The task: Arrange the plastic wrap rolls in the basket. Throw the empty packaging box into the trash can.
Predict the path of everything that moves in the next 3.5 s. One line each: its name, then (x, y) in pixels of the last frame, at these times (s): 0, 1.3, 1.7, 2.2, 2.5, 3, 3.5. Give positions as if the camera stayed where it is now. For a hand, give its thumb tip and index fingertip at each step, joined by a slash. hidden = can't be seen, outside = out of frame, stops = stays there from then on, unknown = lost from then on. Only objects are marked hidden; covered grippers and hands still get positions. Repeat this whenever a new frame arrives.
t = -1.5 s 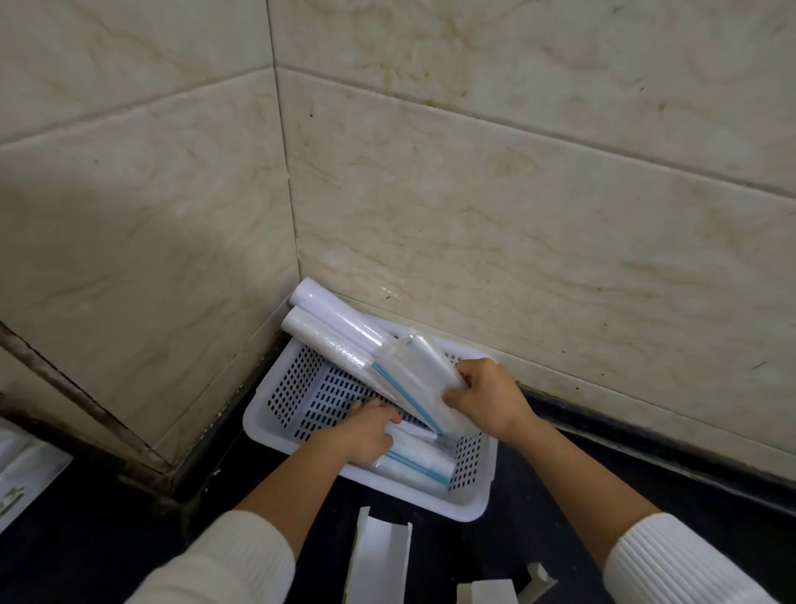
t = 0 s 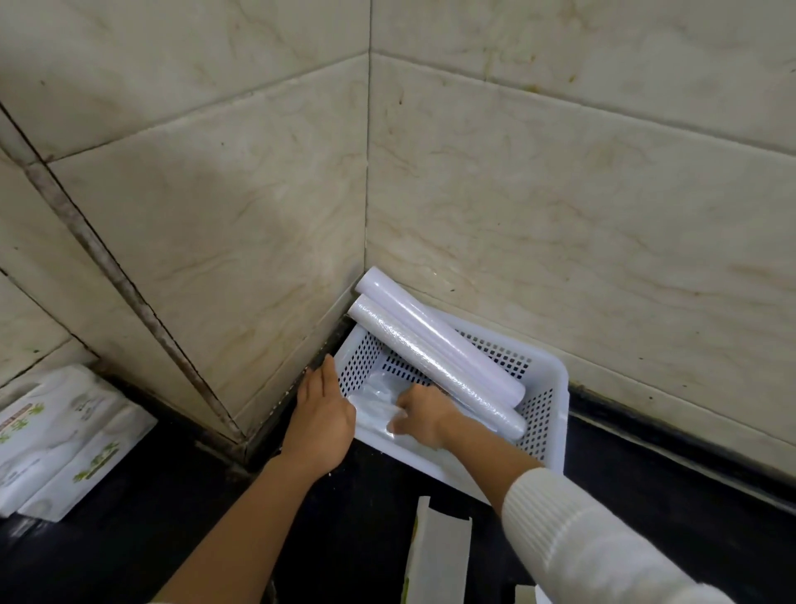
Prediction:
folded clear zip bags with blue strip: (383, 402) (411, 411) (411, 411) hidden hidden hidden hidden
long narrow white packaging box: (438, 560) outside outside hidden hidden hidden hidden
white and purple packaging box: (530, 595) outside outside outside hidden hidden hidden
left hand: (341, 396)/(319, 353) outside outside unknown
right hand: (390, 425)/(397, 415) outside outside unknown

